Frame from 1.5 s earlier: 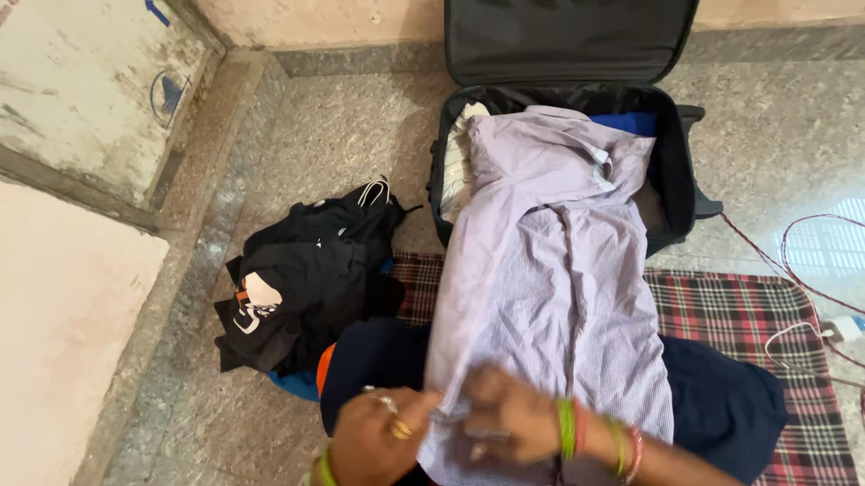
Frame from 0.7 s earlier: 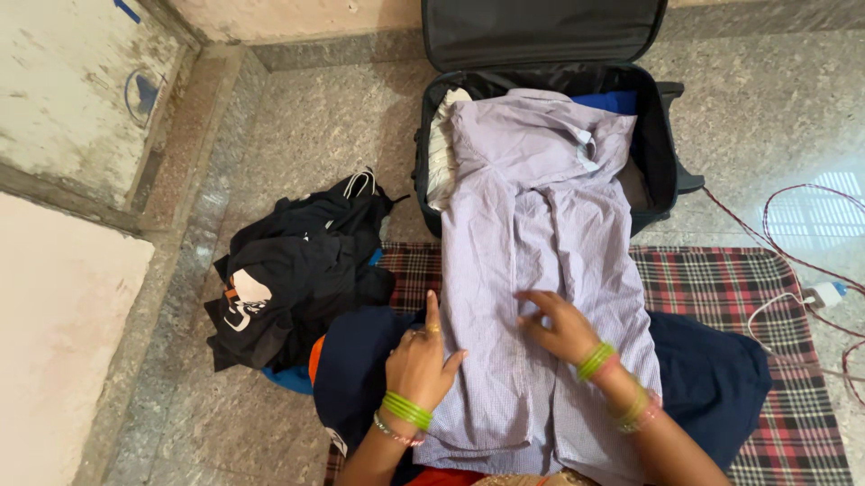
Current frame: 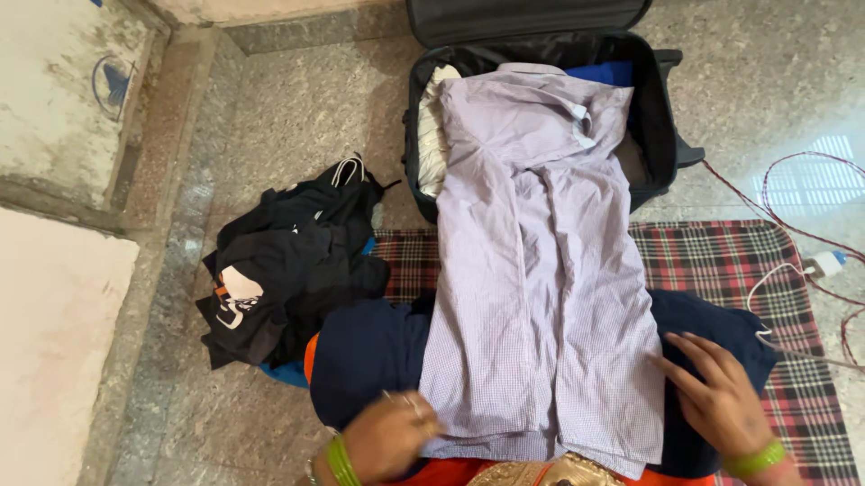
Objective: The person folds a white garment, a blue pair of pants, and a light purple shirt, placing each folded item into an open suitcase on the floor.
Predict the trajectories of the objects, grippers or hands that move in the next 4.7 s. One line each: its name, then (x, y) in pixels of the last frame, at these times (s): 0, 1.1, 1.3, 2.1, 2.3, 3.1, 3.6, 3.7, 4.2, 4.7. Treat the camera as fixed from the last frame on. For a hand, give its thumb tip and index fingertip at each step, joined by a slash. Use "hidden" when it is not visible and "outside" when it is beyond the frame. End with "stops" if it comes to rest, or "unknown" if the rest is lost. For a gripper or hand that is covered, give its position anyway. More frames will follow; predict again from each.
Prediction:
light purple button-up shirt: (537, 267) (544, 266) (536, 222) (539, 283) (543, 248) (544, 258) (543, 244) stops
left hand: (424, 436)/(444, 427) (437, 361)/(466, 351) (445, 301)/(448, 289) (449, 403)/(475, 349) (432, 305)/(422, 280) (441, 336)/(450, 282) (454, 345)/(461, 320) (457, 377)/(469, 341) (418, 321)/(441, 307) (397, 324)/(428, 316)
right hand: (679, 384)/(654, 354) (657, 380)/(625, 358) (640, 314)/(629, 291) (686, 413)/(659, 389) (676, 348)/(673, 300) (673, 379)/(679, 331) (587, 383)/(563, 336) (597, 399)/(571, 346) (677, 368)/(640, 350) (692, 347)/(660, 312)

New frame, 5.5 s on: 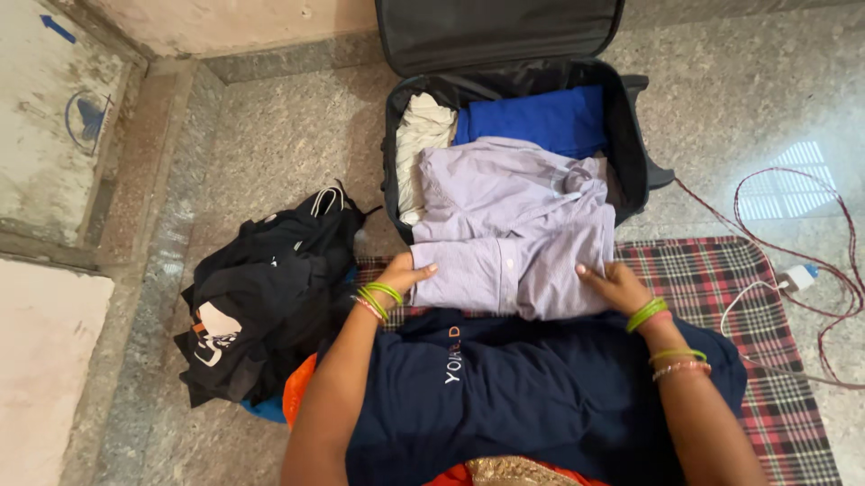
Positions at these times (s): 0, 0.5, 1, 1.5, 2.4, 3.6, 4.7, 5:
light purple button-up shirt: (514, 229) (514, 223) (515, 227) (519, 294) (527, 284) (531, 285) (523, 220) (521, 225)
left hand: (435, 262)/(439, 253) (429, 258)/(412, 251) (432, 244)/(430, 228) (411, 314)/(405, 288) (400, 322)/(421, 311) (409, 314)/(427, 295) (437, 196)/(414, 193) (429, 206)/(413, 198)
right hand: (582, 269)/(593, 287) (592, 266)/(597, 259) (594, 260)/(592, 255) (632, 343)/(637, 304) (644, 319)/(643, 303) (636, 320)/(638, 310) (612, 206)/(637, 205) (608, 222)/(623, 208)

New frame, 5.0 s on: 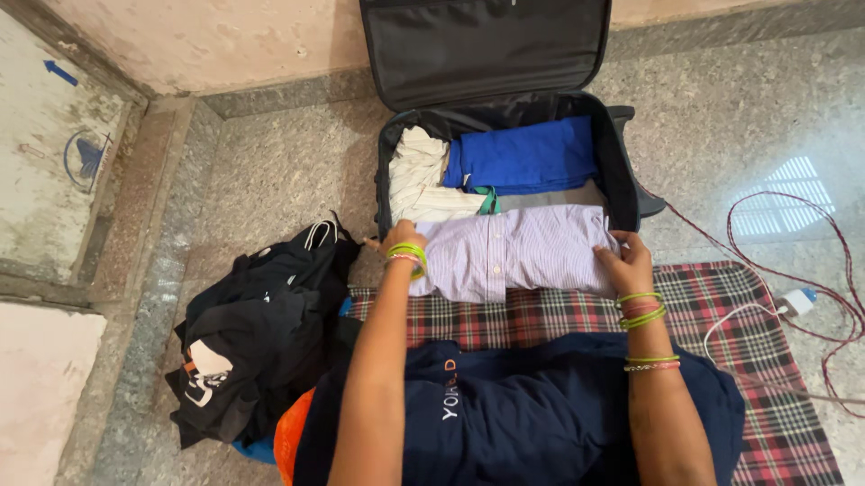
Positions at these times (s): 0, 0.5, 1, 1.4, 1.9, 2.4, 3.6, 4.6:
light purple button-up shirt: (511, 252) (501, 260) (483, 268) (489, 275) (512, 266) (517, 263) (526, 201) (515, 198)
left hand: (418, 236)/(402, 227) (411, 263)/(412, 256) (406, 278)/(401, 264) (372, 269)/(377, 251) (429, 293)/(427, 289) (416, 264)/(398, 263) (451, 245)/(444, 197) (475, 272)/(475, 249)
right hand: (597, 248)/(611, 234) (590, 251)/(612, 237) (564, 270)/(566, 252) (601, 264)/(605, 247) (605, 291)/(589, 273) (628, 262)/(642, 256) (601, 221)/(607, 192) (553, 243)/(573, 214)

